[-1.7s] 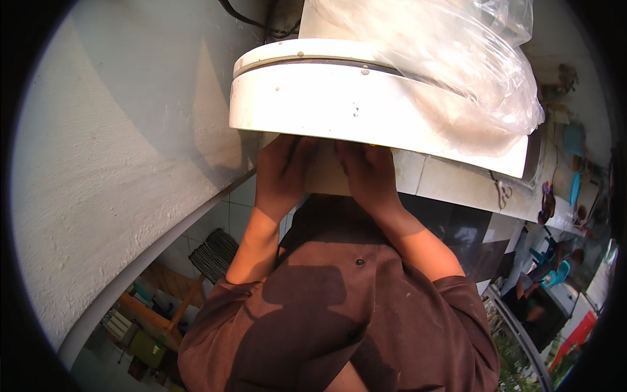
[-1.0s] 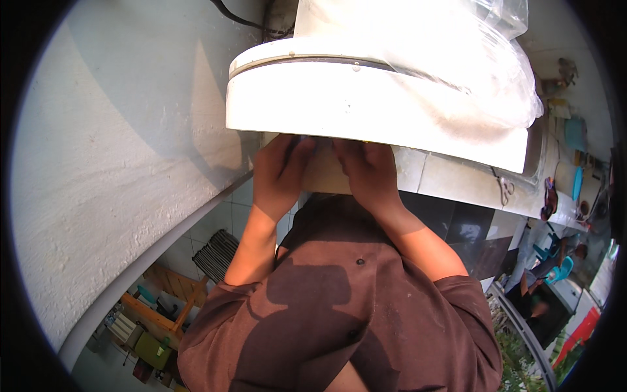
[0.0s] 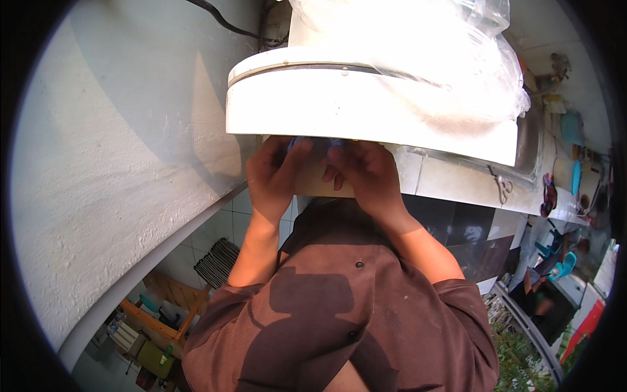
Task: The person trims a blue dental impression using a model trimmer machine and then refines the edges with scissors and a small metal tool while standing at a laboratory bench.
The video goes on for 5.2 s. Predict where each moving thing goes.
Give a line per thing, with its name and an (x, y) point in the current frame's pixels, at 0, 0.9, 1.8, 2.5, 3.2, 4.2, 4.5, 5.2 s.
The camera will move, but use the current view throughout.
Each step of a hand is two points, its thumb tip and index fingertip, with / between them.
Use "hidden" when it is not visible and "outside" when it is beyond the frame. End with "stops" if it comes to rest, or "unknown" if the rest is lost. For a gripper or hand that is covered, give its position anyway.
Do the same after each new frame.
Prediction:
blue dental arch model: (315, 143) (321, 137) (329, 144) (330, 147) (325, 156) (329, 150) (332, 151) (334, 148)
left hand: (303, 145)/(303, 134) (312, 130)/(313, 128) (308, 133)/(315, 150) (309, 134)/(318, 138) (308, 140)/(315, 138) (313, 134)/(319, 137) (316, 140)/(317, 137) (317, 132)/(319, 131)
right hand: (332, 151)/(329, 162) (337, 146)/(331, 141) (336, 145)/(328, 153) (334, 146)/(326, 150) (335, 147)/(327, 146) (337, 144)/(327, 147) (350, 136)/(332, 148) (353, 133)/(333, 145)

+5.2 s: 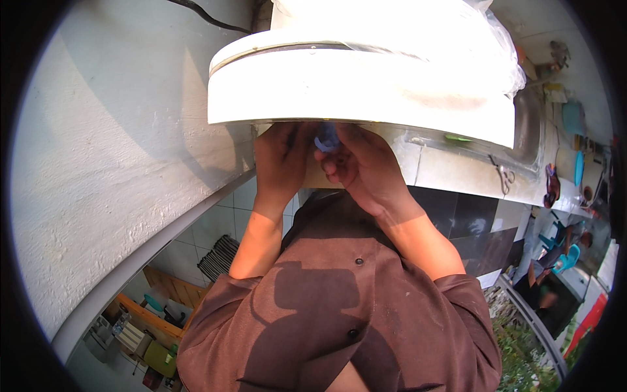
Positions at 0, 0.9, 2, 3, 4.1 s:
blue dental arch model: (326, 138) (318, 143) (317, 143) (315, 145) (313, 136)
left hand: (309, 122)/(311, 121) (305, 129)/(312, 128) (298, 128)/(309, 131) (298, 137)/(306, 135) (296, 143)/(301, 135)
right hand: (345, 121)/(324, 135) (338, 134)/(324, 139) (329, 142)/(322, 138) (323, 156)/(322, 138) (328, 143)/(321, 132)

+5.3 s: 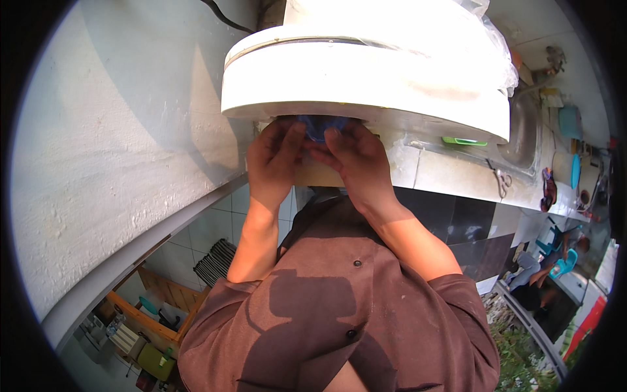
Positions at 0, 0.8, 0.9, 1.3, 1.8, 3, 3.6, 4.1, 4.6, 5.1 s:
blue dental arch model: (321, 127) (319, 125) (323, 129) (319, 131) (324, 136) (306, 130) (307, 130) (308, 128) (304, 132) (304, 132)
left hand: (299, 125)/(306, 125) (307, 135)/(306, 127) (309, 141)/(305, 129) (312, 145)/(312, 136) (313, 153)/(309, 141) (305, 135)/(306, 128) (305, 137)/(302, 129) (301, 136)/(297, 127) (302, 135)/(306, 132) (303, 136)/(308, 131)
right hand: (330, 131)/(323, 123) (331, 131)/(323, 128) (331, 140)/(324, 136) (326, 145)/(319, 142) (322, 145)/(320, 141) (337, 123)/(323, 120) (337, 124)/(323, 121) (341, 123)/(325, 122) (335, 124)/(320, 123) (333, 123)/(320, 122)

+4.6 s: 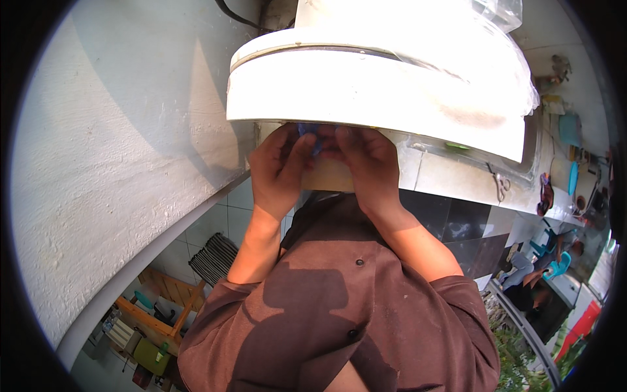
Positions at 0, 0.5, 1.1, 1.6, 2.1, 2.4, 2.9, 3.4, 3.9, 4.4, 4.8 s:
left hand: (308, 137)/(311, 134) (309, 139)/(313, 132) (307, 150)/(306, 131) (305, 134)/(313, 133) (303, 130)/(316, 133) (302, 128)/(315, 134) (301, 132)/(311, 138) (308, 139)/(311, 137) (311, 148)/(301, 128) (311, 142)/(300, 129) (310, 138)/(300, 131)
right hand: (343, 127)/(327, 124) (340, 126)/(326, 124) (336, 135)/(328, 127) (337, 126)/(326, 127) (340, 123)/(327, 128) (340, 122)/(327, 127) (338, 117)/(324, 128) (335, 117)/(323, 122) (326, 143)/(311, 144) (327, 132)/(309, 143) (327, 125)/(314, 146)

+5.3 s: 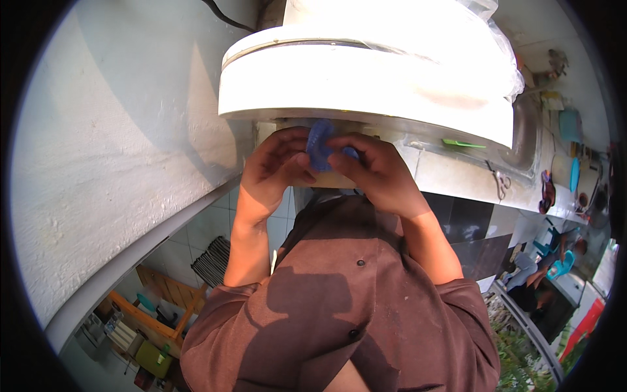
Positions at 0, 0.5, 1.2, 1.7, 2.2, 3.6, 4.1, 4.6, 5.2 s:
blue dental arch model: (321, 146) (326, 157) (327, 152) (325, 151) (321, 148) (317, 150) (333, 146) (325, 144) (322, 162)
left hand: (310, 163)/(305, 133) (321, 173)/(320, 136) (319, 163)/(320, 133) (314, 164)/(320, 134) (308, 158)/(313, 127) (318, 154)/(317, 125) (345, 172)/(331, 128) (332, 169)/(321, 125) (335, 177)/(335, 151)
right hand: (333, 159)/(330, 152) (339, 148)/(340, 143) (340, 145)/(339, 144) (333, 166)/(333, 163) (338, 154)/(332, 154) (345, 152)/(339, 144) (336, 155)/(334, 157) (337, 151)/(331, 152) (348, 162)/(343, 144)

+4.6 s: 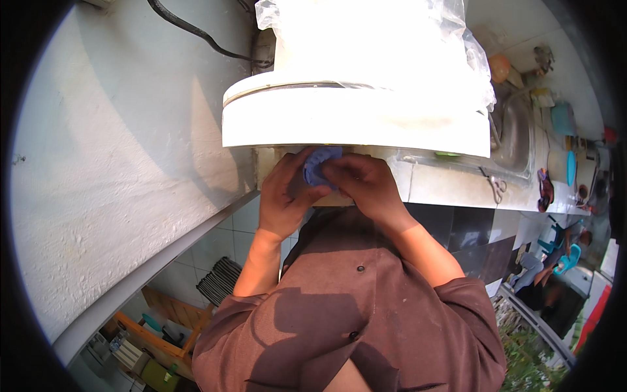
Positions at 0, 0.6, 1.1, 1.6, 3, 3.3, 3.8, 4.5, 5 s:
blue dental arch model: (319, 166) (317, 183) (332, 198) (347, 200) (516, 177) (519, 176) (517, 177) (518, 174) (487, 175)
white-handled scissors: (494, 184) (494, 184) (494, 184) (494, 184) (540, 196) (543, 195) (543, 196) (537, 187) (502, 175)
left hand: (327, 188)/(315, 148) (329, 196)/(330, 171) (341, 202)/(333, 201) (348, 205)/(355, 194) (520, 189)/(514, 161) (522, 189)/(517, 161) (521, 190)/(516, 162) (522, 180)/(514, 164) (483, 157)/(488, 164)
right hand: (331, 171)/(326, 172) (341, 181)/(336, 165) (348, 190)/(342, 179) (413, 188)/(406, 172) (535, 231)/(535, 192) (537, 223)/(537, 194) (537, 219)/(538, 193) (529, 210)/(530, 184) (499, 195)/(505, 175)

